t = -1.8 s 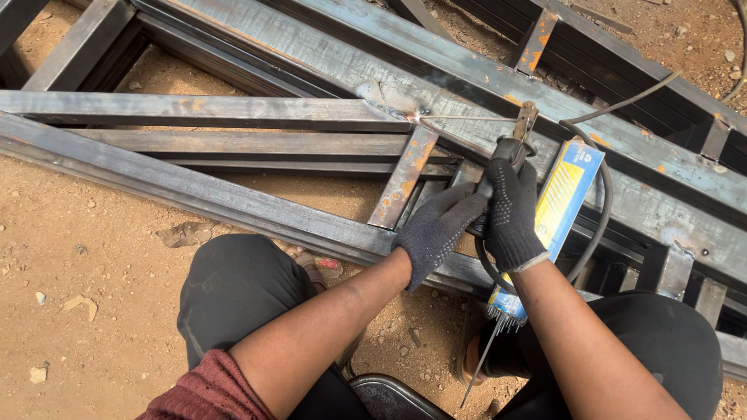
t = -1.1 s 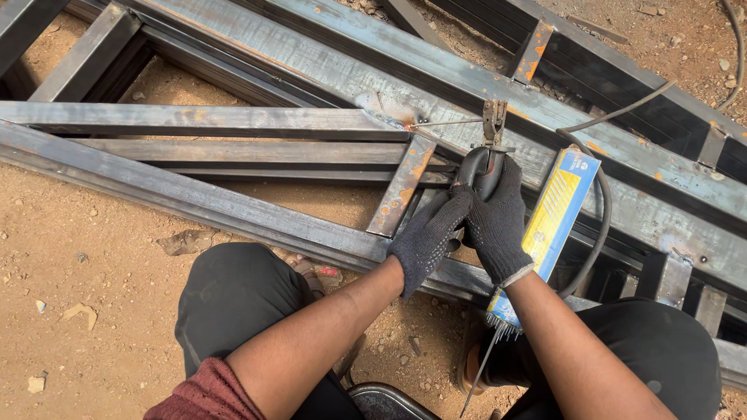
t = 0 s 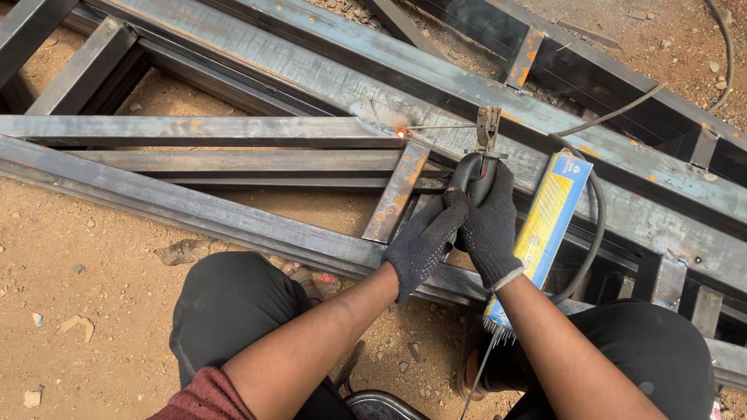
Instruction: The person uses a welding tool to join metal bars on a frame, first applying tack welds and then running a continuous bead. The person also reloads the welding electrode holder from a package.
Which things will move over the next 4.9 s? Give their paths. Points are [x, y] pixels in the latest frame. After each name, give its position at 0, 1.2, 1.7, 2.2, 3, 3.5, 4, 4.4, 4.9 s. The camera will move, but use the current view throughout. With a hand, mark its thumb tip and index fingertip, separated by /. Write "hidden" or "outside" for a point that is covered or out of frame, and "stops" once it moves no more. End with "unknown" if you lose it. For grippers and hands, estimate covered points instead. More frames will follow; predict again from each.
left hand: [462, 208]/[472, 198] [463, 211]/[465, 199] [460, 211]/[467, 202] [461, 210]/[464, 200] [466, 216]/[475, 213] [462, 214]/[469, 211] stops
right hand: [453, 189]/[495, 161] [448, 194]/[495, 162] [445, 193]/[487, 165] [443, 194]/[485, 165] [443, 195]/[505, 158] [439, 197]/[493, 159] stops

